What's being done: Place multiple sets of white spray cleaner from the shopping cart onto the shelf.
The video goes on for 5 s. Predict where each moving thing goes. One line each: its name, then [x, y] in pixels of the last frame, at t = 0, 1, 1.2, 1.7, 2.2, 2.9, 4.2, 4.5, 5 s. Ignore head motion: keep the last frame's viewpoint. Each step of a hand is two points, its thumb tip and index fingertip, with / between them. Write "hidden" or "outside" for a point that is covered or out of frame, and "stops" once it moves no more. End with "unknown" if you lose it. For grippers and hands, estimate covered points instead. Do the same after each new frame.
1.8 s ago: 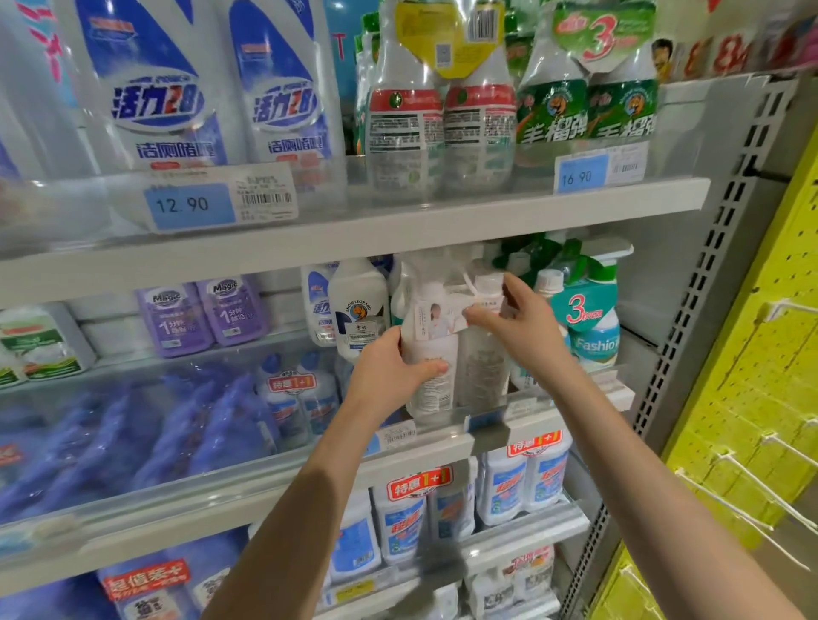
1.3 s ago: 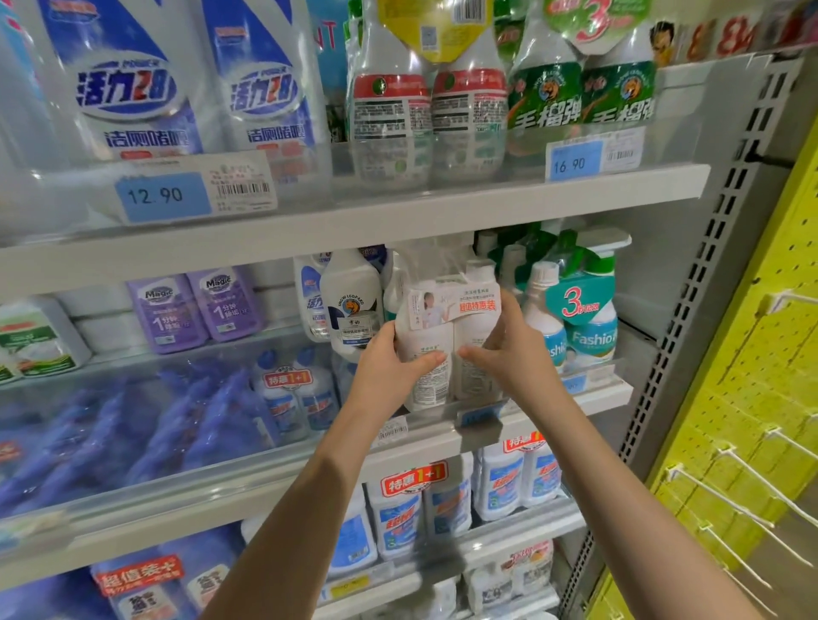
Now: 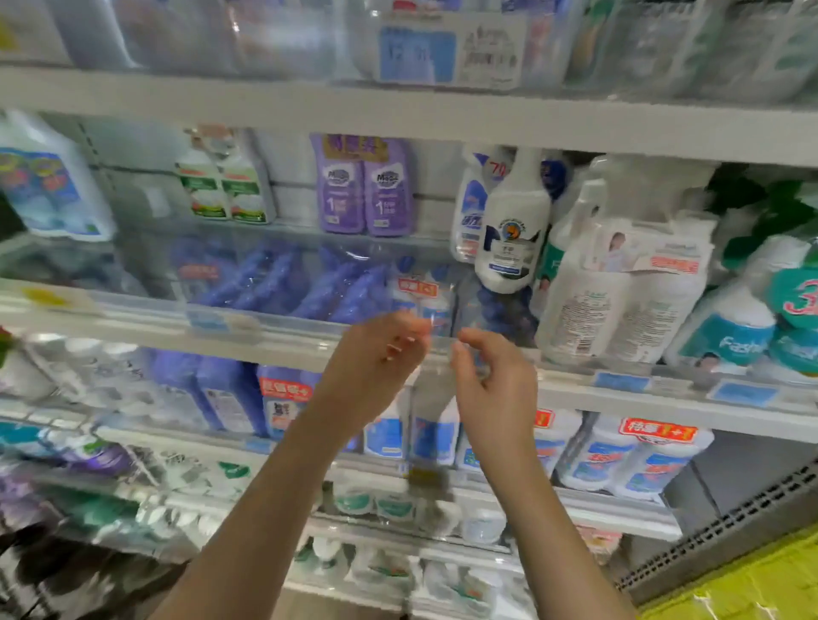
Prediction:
left hand: [432, 342]/[438, 336] outside outside outside outside outside unknown
right hand: [460, 342]/[455, 334] outside outside outside outside outside outside outside outside

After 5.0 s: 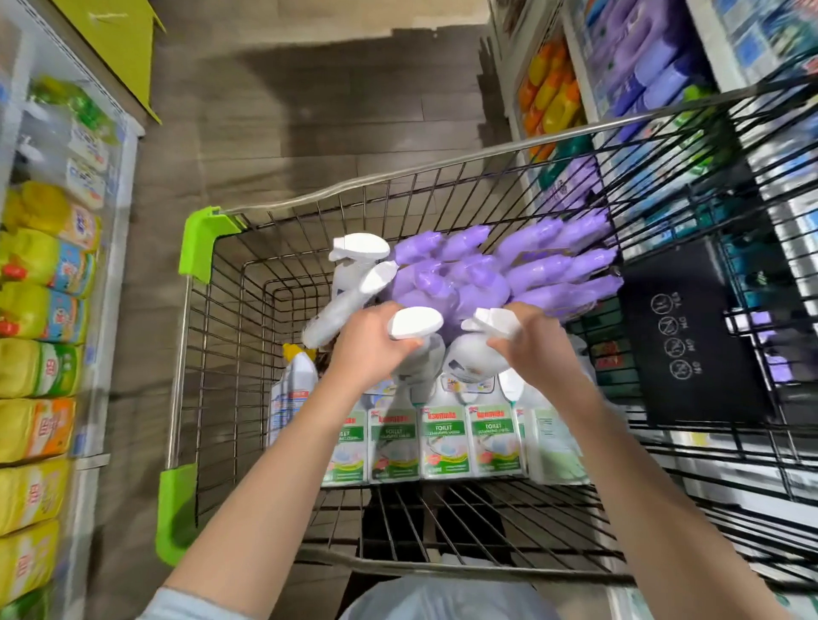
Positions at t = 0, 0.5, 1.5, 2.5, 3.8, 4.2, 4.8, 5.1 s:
white spray bottle: [419, 345] [429, 338] [433, 336] outside hidden hidden hidden hidden
white spray bottle: [479, 348] [484, 331] [500, 329] outside hidden hidden hidden hidden
left hand: [421, 342]/[410, 319] [438, 337]/[416, 308] [445, 371]/[424, 330] outside unknown
right hand: [489, 342]/[502, 322] [486, 331]/[496, 312] [478, 366]/[507, 331] outside unknown

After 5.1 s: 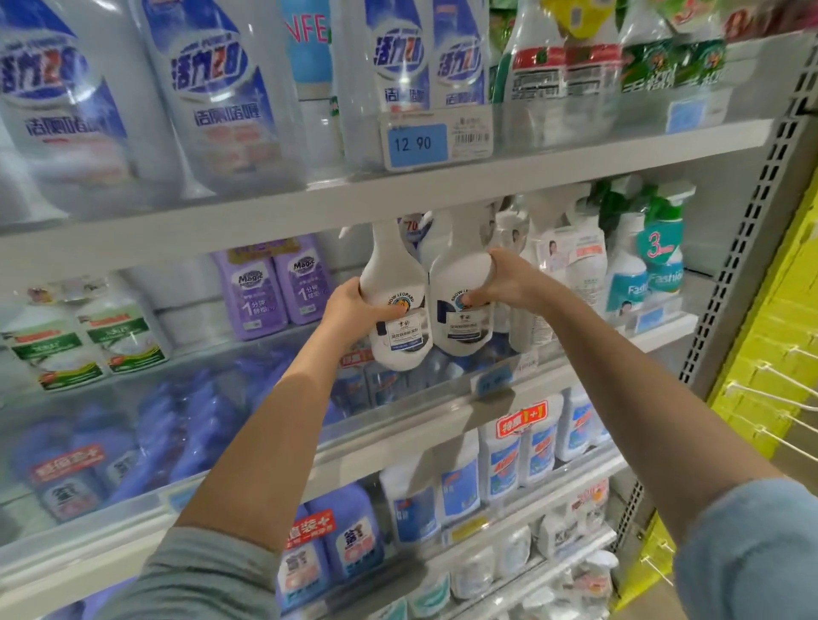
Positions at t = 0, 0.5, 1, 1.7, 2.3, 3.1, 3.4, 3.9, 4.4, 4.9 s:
white spray bottle: [395, 302] [392, 292] [389, 277] [397, 268] [391, 264] [393, 273] [394, 295] [394, 295] hidden hidden
white spray bottle: [461, 289] [455, 283] [454, 277] [456, 268] [453, 266] [462, 270] [465, 275] hidden hidden hidden
left hand: [407, 311]/[383, 291] [403, 320]/[377, 301] [398, 312]/[372, 291] [409, 308]/[383, 287] [403, 301]/[371, 285] [392, 312]/[374, 307] [377, 338]/[375, 329] outside unknown
right hand: [458, 309]/[465, 269] [449, 286]/[482, 257] [441, 243]/[474, 238] [429, 275]/[472, 239] [431, 289]/[490, 246] [442, 314]/[478, 288] [432, 341]/[436, 350] outside unknown

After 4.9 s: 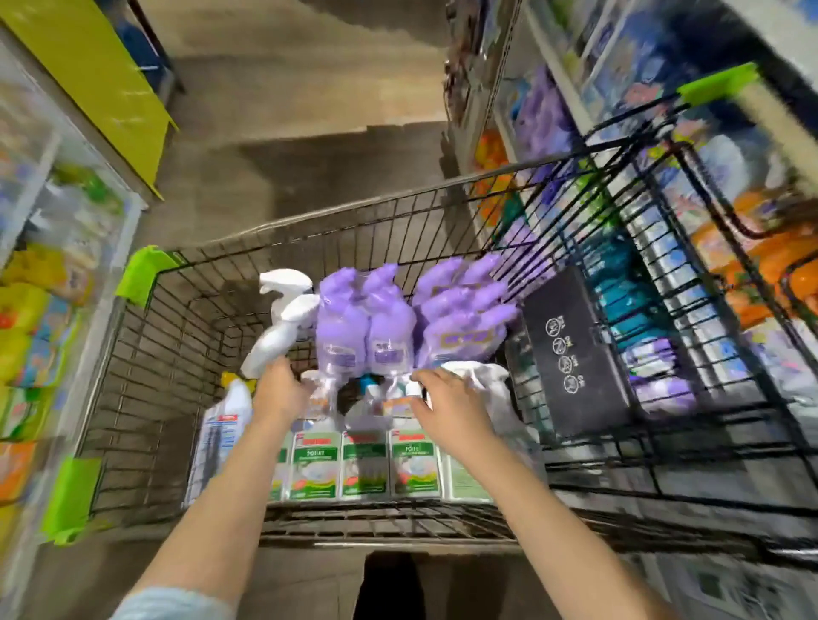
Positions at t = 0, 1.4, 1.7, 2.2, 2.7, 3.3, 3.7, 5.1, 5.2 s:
white spray bottle: [275, 340] [357, 358] [380, 354] [392, 358] [393, 351] [478, 356] outside hidden hidden
white spray bottle: [286, 293] [286, 293] [290, 306] [297, 312] [287, 327] [317, 341] outside hidden hidden
left hand: [314, 387]/[297, 376] [335, 389]/[338, 352] [297, 341]/[288, 320] [308, 336]/[293, 319] [298, 341]/[275, 335] [337, 377]/[321, 350] outside unknown
right hand: [414, 394]/[413, 375] [341, 386]/[354, 350] [363, 374]/[379, 346] [379, 374]/[395, 350] [381, 370]/[395, 348] [466, 407]/[492, 360] outside unknown

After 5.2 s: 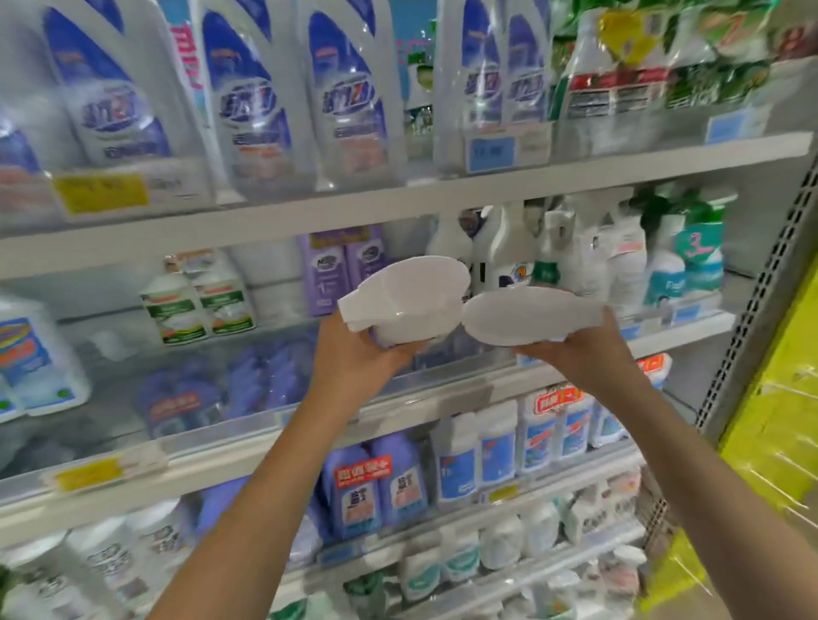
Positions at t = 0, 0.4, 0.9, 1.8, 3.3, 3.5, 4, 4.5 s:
white spray bottle: [530, 320] [532, 296] [529, 281] [529, 281] [534, 283] [532, 284] [538, 274] hidden
white spray bottle: [412, 307] [463, 293] [465, 289] [465, 290] [471, 290] [471, 289] [472, 302] [472, 302]
left hand: [418, 339]/[395, 313] [473, 318]/[448, 285] [468, 295]/[449, 279] [464, 307]/[446, 284] [471, 313]/[451, 295] [473, 314]/[453, 295] [454, 318]/[448, 311] [210, 512]/[226, 511]
right hand: [511, 346]/[524, 298] [532, 325]/[532, 288] [533, 303]/[532, 264] [536, 295]/[528, 261] [522, 248]/[536, 237] [519, 269]/[540, 242] [533, 291]/[536, 280] [258, 474]/[271, 500]

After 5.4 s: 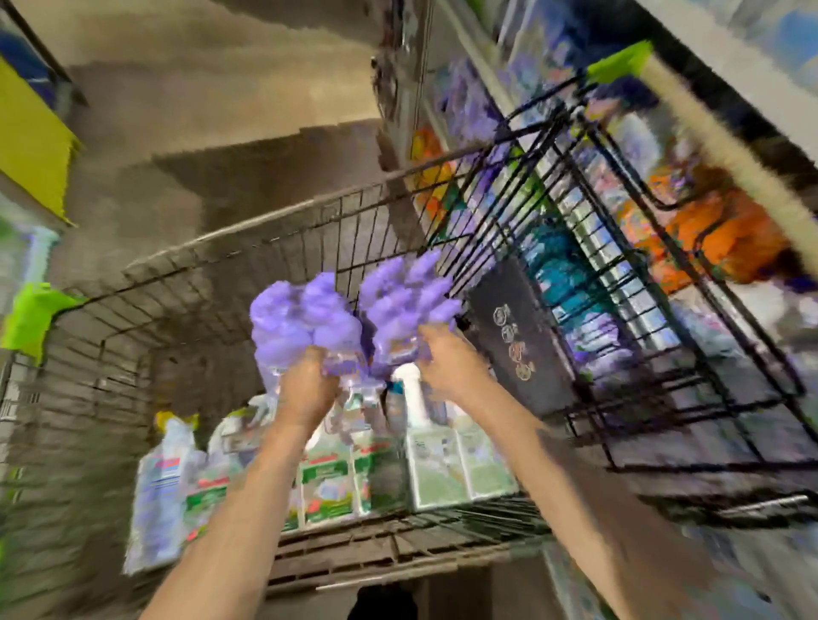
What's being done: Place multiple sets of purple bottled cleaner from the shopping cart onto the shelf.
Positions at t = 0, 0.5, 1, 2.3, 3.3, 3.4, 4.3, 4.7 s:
twin pack of purple cleaner bottles: [412, 335] [412, 330] [421, 330] [505, 367] [579, 354] [605, 351] hidden hidden
twin pack of purple cleaner bottles: [409, 300] [409, 300] [409, 300] [415, 304] [475, 278] [487, 269] hidden hidden
left hand: [332, 378]/[327, 375] [383, 345]/[383, 327] [395, 340]/[390, 323] [394, 319]/[386, 302] [465, 275]/[446, 258] [483, 256]/[460, 237] unknown
right hand: [423, 360]/[419, 339] [447, 334]/[441, 314] [439, 335]/[449, 328] [503, 372]/[534, 359] [584, 345]/[621, 356] [605, 344]/[640, 350] unknown

